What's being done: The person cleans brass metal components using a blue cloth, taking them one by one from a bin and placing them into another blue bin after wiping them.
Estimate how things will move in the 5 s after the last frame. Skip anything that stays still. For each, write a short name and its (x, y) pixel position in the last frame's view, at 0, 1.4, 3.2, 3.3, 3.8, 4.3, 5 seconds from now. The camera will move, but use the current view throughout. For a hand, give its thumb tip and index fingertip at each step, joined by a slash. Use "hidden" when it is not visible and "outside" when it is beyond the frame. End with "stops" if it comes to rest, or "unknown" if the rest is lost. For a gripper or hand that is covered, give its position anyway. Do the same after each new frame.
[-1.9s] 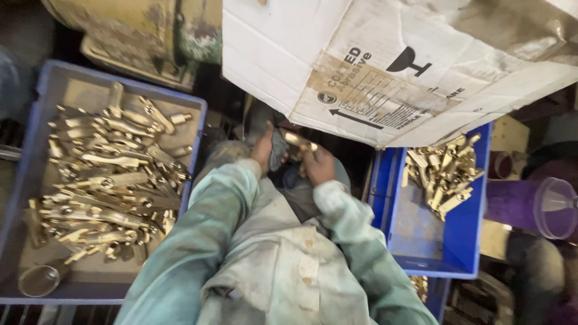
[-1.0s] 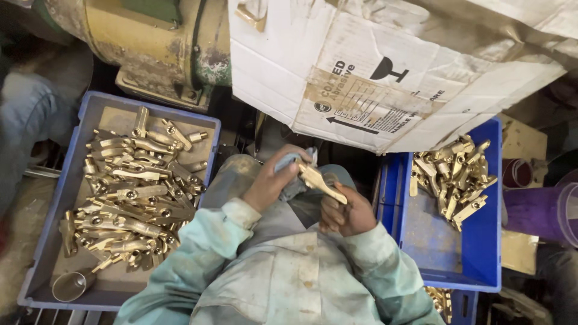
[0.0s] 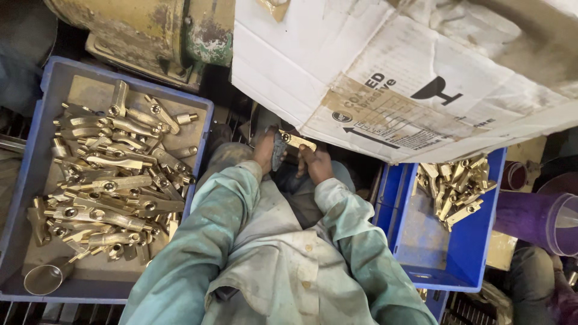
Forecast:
blue cloth: (278, 152) (277, 150) (140, 173) (115, 180) (113, 192) (293, 187) (284, 171)
brass tap body: hidden hidden hidden hidden hidden (414, 201) (309, 166)
left hand: (273, 125)/(282, 135) (270, 126)/(278, 135) (138, 154)/(134, 146) (119, 171)/(110, 166) (99, 175)/(111, 178) (294, 182)/(293, 168) (285, 141)/(294, 150)
right hand: (301, 146)/(300, 156) (299, 144)/(298, 154) (426, 197)/(422, 194) (436, 199)/(433, 199) (403, 185)/(409, 188) (421, 220)/(404, 218) (321, 185)/(318, 190)

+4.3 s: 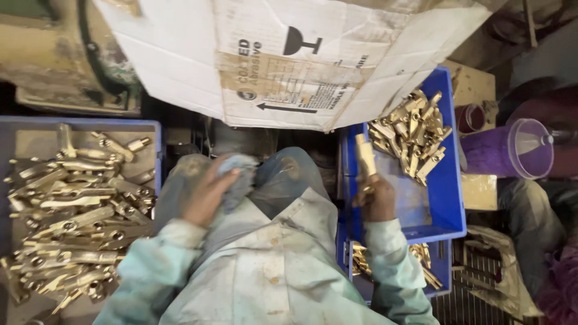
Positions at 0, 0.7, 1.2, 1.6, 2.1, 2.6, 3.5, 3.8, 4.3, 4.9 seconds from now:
blue cloth: (237, 179) (230, 166) (232, 152) (227, 151) (223, 150) (232, 148) (216, 160) (214, 163) (225, 156) (233, 148)
brass tap body: (366, 161) (252, 154) (244, 138) (240, 137) (232, 134) (243, 135) (247, 159) (249, 167) (240, 139) (245, 135)
left hand: (234, 173)/(233, 160) (221, 137)/(235, 143) (216, 126)/(232, 138) (214, 128)/(223, 136) (207, 131)/(218, 135) (219, 127)/(230, 134) (204, 153)/(220, 142) (208, 162)/(222, 147) (212, 128)/(222, 133) (221, 128)/(228, 132)
right hand: (376, 177)/(361, 179) (266, 169)/(268, 175) (253, 142)/(254, 152) (247, 141)/(246, 151) (240, 136)/(241, 146) (250, 139)/(250, 150) (273, 176)/(272, 156) (277, 182)/(272, 165) (251, 145)/(252, 155) (253, 136)/(254, 145)

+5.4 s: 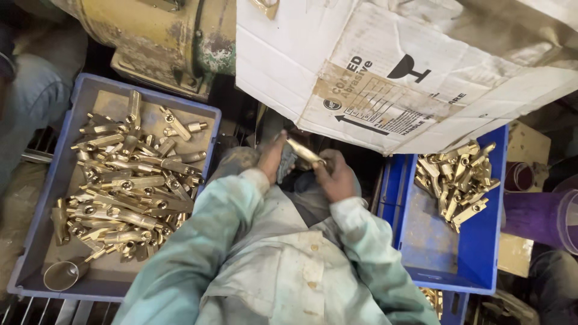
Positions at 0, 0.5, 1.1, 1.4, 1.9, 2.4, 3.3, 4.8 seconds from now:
blue cloth: (286, 161) (291, 170) (285, 157) (281, 156) (274, 154) (281, 155) (287, 160) (152, 180)
brass tap body: (305, 153) (316, 164) (304, 148) (298, 146) (290, 144) (298, 146) (307, 152) (178, 142)
left hand: (282, 131)/(291, 142) (291, 142)/(299, 145) (279, 132)/(289, 144) (275, 131)/(284, 142) (265, 133)/(274, 139) (275, 132)/(281, 140) (283, 130)/(298, 145) (143, 164)/(140, 167)
right hand: (318, 165)/(323, 160) (326, 182)/(320, 186) (307, 154)/(307, 164) (301, 149)/(301, 158) (293, 146)/(293, 155) (300, 147)/(301, 157) (312, 158)/(311, 165) (444, 203)/(443, 202)

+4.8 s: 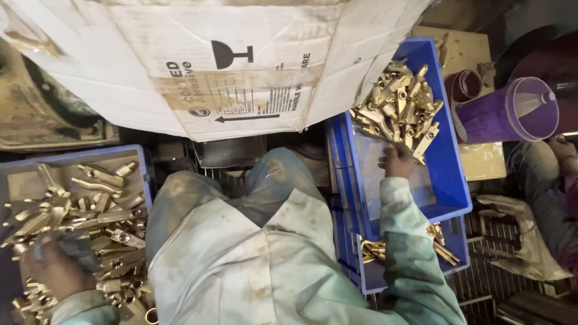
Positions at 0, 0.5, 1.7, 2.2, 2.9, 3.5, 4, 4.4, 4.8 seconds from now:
blue cloth: (70, 251) (163, 187) (213, 199) (206, 181) (214, 167) (208, 166) (210, 165) (216, 164) (219, 165)
brass tap body: hidden hidden (244, 185) (228, 166) (224, 149) (213, 148) (216, 147) (224, 146) (228, 148)
left hand: (49, 241)/(50, 244) (176, 193)/(169, 176) (200, 173)/(220, 168) (196, 154)/(211, 155) (199, 143)/(212, 150) (189, 148)/(200, 149) (193, 145)/(204, 148) (201, 142)/(212, 147) (198, 140)/(215, 145)
right hand: (390, 146)/(390, 144) (351, 129)/(352, 128) (249, 201)/(250, 178) (237, 178)/(241, 184) (229, 153)/(233, 163) (220, 151)/(219, 151) (221, 149)/(226, 157) (228, 149)/(230, 157) (232, 151)/(236, 162)

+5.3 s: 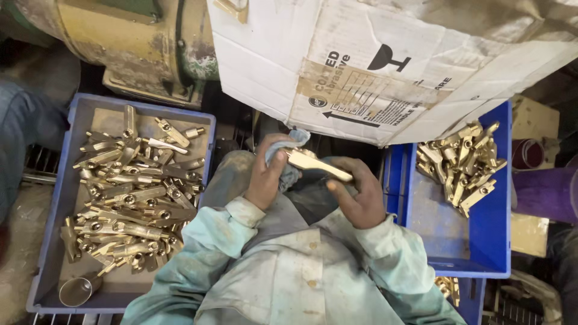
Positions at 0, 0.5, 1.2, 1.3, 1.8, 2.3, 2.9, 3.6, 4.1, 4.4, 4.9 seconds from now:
blue cloth: (288, 158) (288, 162) (282, 150) (281, 151) (273, 149) (272, 149) (284, 150) (286, 158) (275, 169) (240, 177) (151, 169)
brass tap body: (316, 164) (311, 163) (300, 140) (297, 139) (288, 135) (287, 135) (301, 138) (309, 145) (305, 168) (262, 172) (177, 155)
left hand: (283, 152)/(291, 142) (289, 139)/(299, 143) (273, 125)/(284, 135) (272, 125)/(283, 135) (264, 126)/(272, 132) (262, 127)/(271, 133) (275, 126)/(285, 134) (277, 127)/(289, 131) (269, 163)/(279, 154) (229, 157)/(241, 156) (151, 154)/(154, 149)
right hand: (333, 181)/(336, 164) (336, 170)/(321, 184) (303, 144)/(304, 155) (301, 143)/(301, 153) (292, 141)/(292, 145) (289, 136)/(291, 145) (302, 139)/(303, 148) (313, 154)/(316, 157) (324, 179)/(324, 153) (335, 188)/(334, 178) (431, 187)/(430, 188)

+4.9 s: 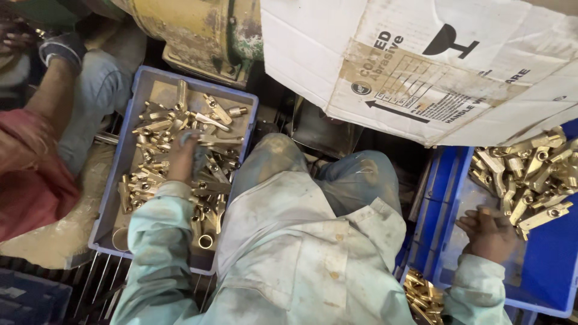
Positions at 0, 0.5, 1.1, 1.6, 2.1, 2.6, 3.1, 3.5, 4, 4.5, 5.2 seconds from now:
blue cloth: (192, 152) (190, 158) (260, 156) (279, 160) (334, 169) (319, 155) (322, 148) (317, 145) (313, 146) (319, 147) (324, 151)
brass tap body: (217, 141) (208, 106) stops
brass tap body: hidden hidden hidden (488, 217) (355, 179) (343, 147) (339, 137) (333, 134) (326, 132) (335, 134) (344, 140)
left hand: (194, 137)/(197, 133) (184, 142)/(187, 141) (290, 162)/(291, 147) (284, 168)/(288, 146) (344, 162)/(350, 160) (317, 123)/(329, 141) (315, 118)/(327, 131) (312, 120)/(321, 129) (304, 121)/(312, 128) (313, 120)/(321, 129) (317, 118)/(333, 134)
right hand: (485, 210)/(483, 210) (500, 211)/(503, 207) (474, 203)/(485, 191) (468, 210)/(466, 206) (353, 195)/(358, 190) (349, 158)/(349, 168) (345, 142)/(342, 153) (338, 139)/(338, 149) (333, 134)/(333, 144) (341, 138)/(340, 146) (346, 146)/(345, 154)

